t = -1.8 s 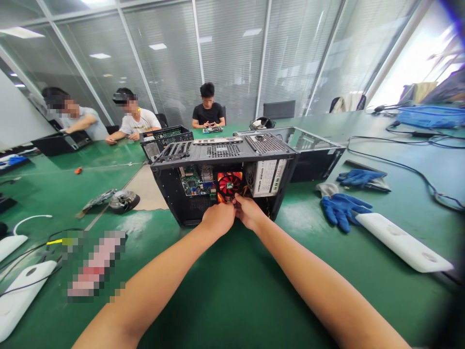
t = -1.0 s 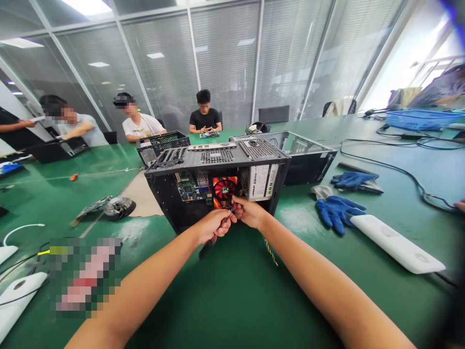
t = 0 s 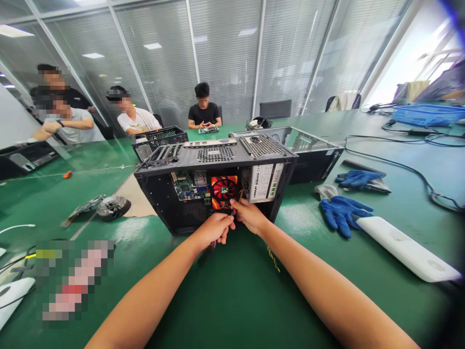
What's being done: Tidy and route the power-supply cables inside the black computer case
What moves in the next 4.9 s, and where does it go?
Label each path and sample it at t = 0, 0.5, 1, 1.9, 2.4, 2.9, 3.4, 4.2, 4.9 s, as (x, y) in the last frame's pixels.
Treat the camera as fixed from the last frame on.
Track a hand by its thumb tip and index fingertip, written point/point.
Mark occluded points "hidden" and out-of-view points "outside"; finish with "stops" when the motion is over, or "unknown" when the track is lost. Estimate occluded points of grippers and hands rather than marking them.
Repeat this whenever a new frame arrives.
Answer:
left hand: (233, 217)/(234, 228) (234, 218)/(232, 228) (237, 220)/(238, 227) (233, 214)/(236, 221) (234, 219)/(240, 221) (236, 217)/(238, 220) (236, 215)/(233, 224) (231, 220)/(228, 223) (228, 221)/(228, 225)

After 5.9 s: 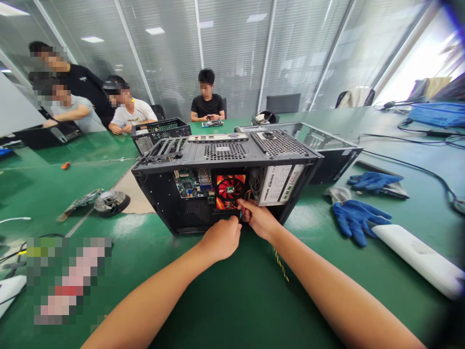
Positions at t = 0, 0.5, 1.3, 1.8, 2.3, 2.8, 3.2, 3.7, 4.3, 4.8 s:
left hand: (240, 225)/(237, 232) (246, 223)/(239, 229) (236, 222)/(231, 227) (239, 223)/(236, 231) (236, 225)/(230, 226) (235, 225)/(229, 226) (236, 226)/(230, 226) (235, 225)/(230, 226) (233, 224)/(228, 225) (236, 226)/(232, 227)

